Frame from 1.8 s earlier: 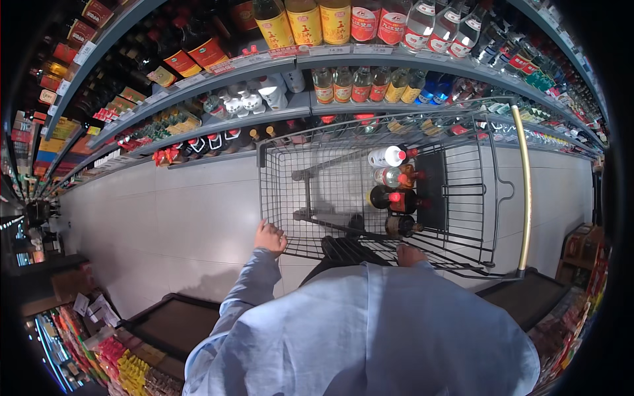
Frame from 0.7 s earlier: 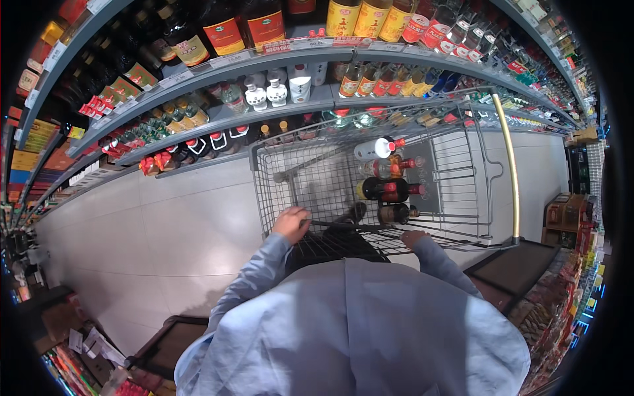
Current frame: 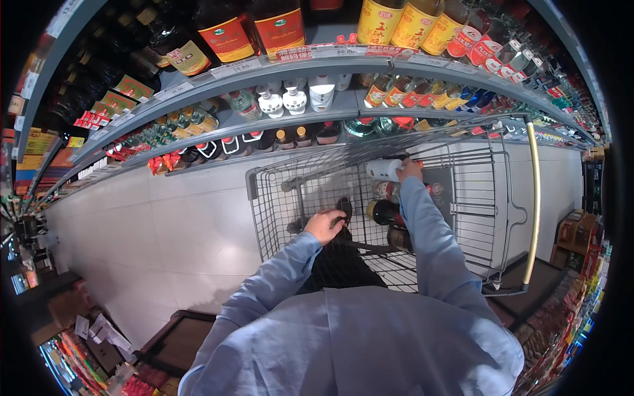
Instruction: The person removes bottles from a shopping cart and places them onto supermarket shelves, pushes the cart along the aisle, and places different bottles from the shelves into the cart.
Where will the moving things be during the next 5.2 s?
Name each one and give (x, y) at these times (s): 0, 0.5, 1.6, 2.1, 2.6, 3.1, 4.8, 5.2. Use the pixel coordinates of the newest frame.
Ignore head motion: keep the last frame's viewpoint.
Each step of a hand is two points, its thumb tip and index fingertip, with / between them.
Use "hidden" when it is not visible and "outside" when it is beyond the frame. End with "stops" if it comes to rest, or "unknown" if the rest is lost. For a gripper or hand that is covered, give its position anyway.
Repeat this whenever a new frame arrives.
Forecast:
white bottle with black characters: (384, 169) (384, 170) (367, 213) (354, 223) (345, 216) (347, 221) (373, 213) (376, 208)
left hand: (343, 220)/(345, 212) (341, 218)/(341, 212) (355, 247)/(353, 193) (332, 263)/(355, 229) (316, 234)/(370, 243) (314, 244)/(372, 244) (358, 259)/(354, 209) (362, 248)/(347, 194)
right hand: (395, 168)/(404, 160) (387, 164)/(397, 161) (392, 180)/(400, 179) (387, 174)/(376, 172) (382, 169)/(371, 173) (383, 171)/(371, 171) (391, 180)/(385, 177) (390, 176)/(393, 174)

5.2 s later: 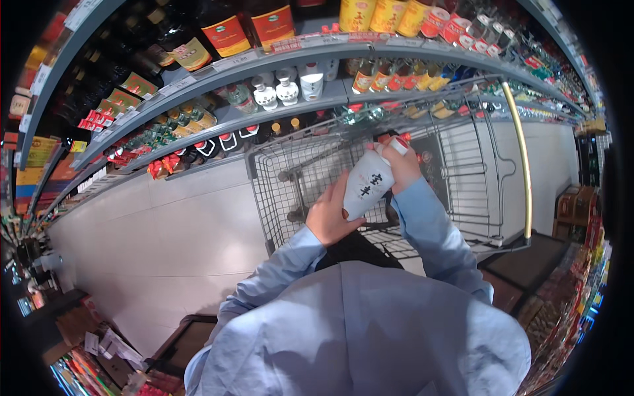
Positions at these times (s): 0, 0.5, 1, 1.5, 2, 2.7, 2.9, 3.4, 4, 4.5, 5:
wire shopping cart with yellow handle: (381, 180) (381, 180) (381, 180) (381, 180) (381, 180) (381, 180) (381, 180) (382, 172) (374, 168) (371, 176) (372, 179)
white bottle with black characters: (371, 182) (342, 90) (334, 79) (336, 81) (330, 83) (338, 82) (333, 79) stops
brown bottle with gold cap and label: (397, 208) (397, 208) (397, 208) (397, 208) (397, 208) (397, 208) (397, 208) (397, 208) (397, 208) (397, 208) (380, 218)
left hand: (362, 215)/(341, 165) (341, 100)/(343, 100) (323, 80)/(334, 76) (326, 80)/(336, 80) (329, 92)/(330, 91) (325, 90)/(328, 88) (304, 128)/(307, 119) (295, 235)/(287, 231) (283, 230)/(276, 229) (271, 228)/(262, 224) (331, 237)/(320, 232)
right hand: (378, 144)/(381, 142) (335, 85)/(341, 80) (329, 83)/(332, 76) (331, 79)/(332, 73) (330, 72)/(331, 65) (341, 74)/(344, 66) (371, 119)/(365, 107) (399, 234)/(403, 230) (386, 231)/(390, 233) (363, 234)/(364, 227) (396, 221)/(396, 215)

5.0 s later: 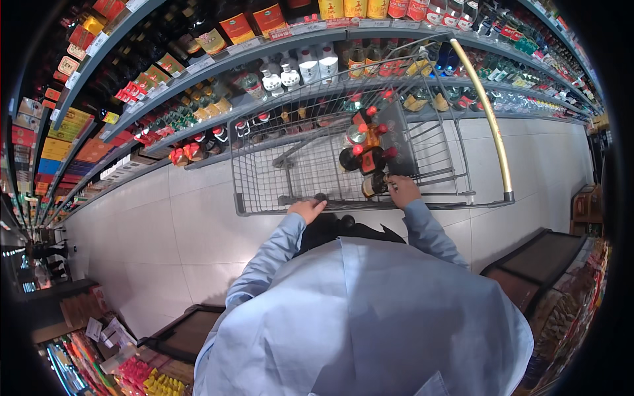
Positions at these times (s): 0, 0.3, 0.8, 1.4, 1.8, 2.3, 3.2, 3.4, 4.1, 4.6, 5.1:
wire shopping cart with yellow handle: (362, 144) (362, 145) (351, 147) (344, 147) (352, 144) stops
brown bottle with gold cap and label: (374, 185) (376, 184) (370, 185) (365, 186) (370, 181) (364, 162) (342, 147) (311, 144) (183, 150) (198, 105) (168, 57)
left hand: (324, 200)/(317, 199) (318, 198)/(312, 201) (307, 196)/(304, 201) (300, 195)/(296, 197) (312, 181)/(308, 177) (330, 166)/(340, 151) (309, 168)/(299, 150) (279, 162)/(270, 143) (129, 155)/(168, 146) (168, 119)/(199, 110) (181, 72)/(187, 66)
right hand: (387, 182)/(387, 177) (386, 177)/(386, 172) (374, 183)/(374, 171) (371, 183)/(373, 176) (375, 173)/(376, 168) (401, 143)/(401, 133) (384, 88)/(378, 88) (359, 86)/(351, 88) (231, 98)/(225, 100) (211, 54)/(210, 54) (153, 57)/(151, 53)

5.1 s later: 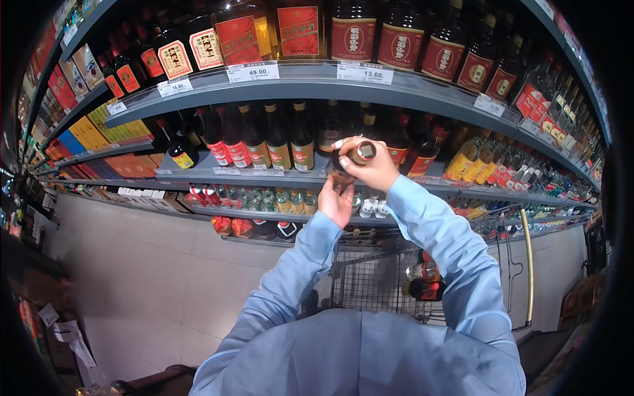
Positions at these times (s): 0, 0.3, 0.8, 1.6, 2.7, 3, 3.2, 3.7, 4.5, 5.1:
brown bottle with gold cap and label: (347, 163) (331, 145) (328, 143) (332, 140) stops
left hand: (328, 174)/(338, 171) (323, 154)/(332, 151) (324, 156)/(332, 152) (335, 155)/(339, 154) (333, 159)/(325, 150) (338, 189)/(343, 179) (354, 253)/(361, 248) (383, 301)/(392, 291) (418, 310)/(428, 302) (405, 325)/(417, 316)
right hand: (343, 159)/(343, 152) (326, 140)/(327, 133) (323, 133)/(323, 128) (332, 117)/(340, 104) (368, 163)/(372, 162) (366, 208)/(365, 203) (365, 262)/(367, 255) (383, 292)/(384, 275) (423, 304)/(415, 288) (408, 318)/(401, 300)

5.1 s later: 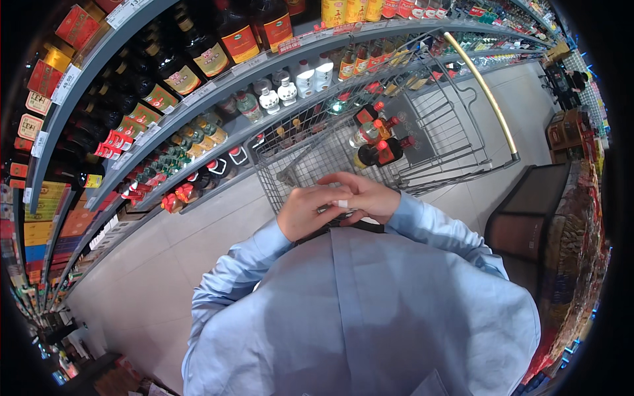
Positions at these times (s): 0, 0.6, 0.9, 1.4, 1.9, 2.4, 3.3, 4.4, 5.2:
dark round bottle with bright red cap: (371, 153) (371, 153) (371, 153) (371, 153) (369, 156) (363, 160) (368, 155) (341, 123) (350, 120)
left hand: (341, 207)/(347, 191) (369, 203)/(373, 189) (389, 180)/(393, 151) (380, 159)/(380, 167) (342, 155)/(350, 159) (337, 182)/(342, 184) (352, 180)/(351, 179) (337, 193)/(338, 191) (347, 179)/(348, 179)
right hand: (336, 199)/(323, 180) (360, 193)/(345, 177) (375, 167)/(363, 146) (376, 167)/(377, 171) (374, 160)/(377, 142) (364, 164)/(365, 153) (368, 154)/(369, 147) (344, 120)/(341, 117) (397, 146)/(398, 148)

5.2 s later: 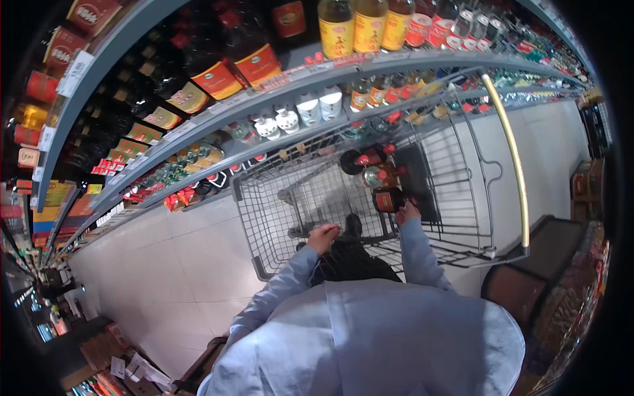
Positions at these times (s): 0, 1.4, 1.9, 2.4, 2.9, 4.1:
dark bottle with red label and gold emblem: (389, 201) (364, 224) (347, 237) (300, 72) (289, 29) (293, 32)
left hand: (337, 226)/(340, 224) (334, 224)/(334, 210) (327, 256)/(330, 224) (311, 89)/(276, 67) (321, 44)/(324, 38) (304, 52)/(300, 48)
right hand: (405, 195)/(406, 196) (391, 191)/(389, 190) (380, 157)/(375, 159) (323, 10)/(338, 10) (285, 10)/(296, 10) (281, 1)/outside

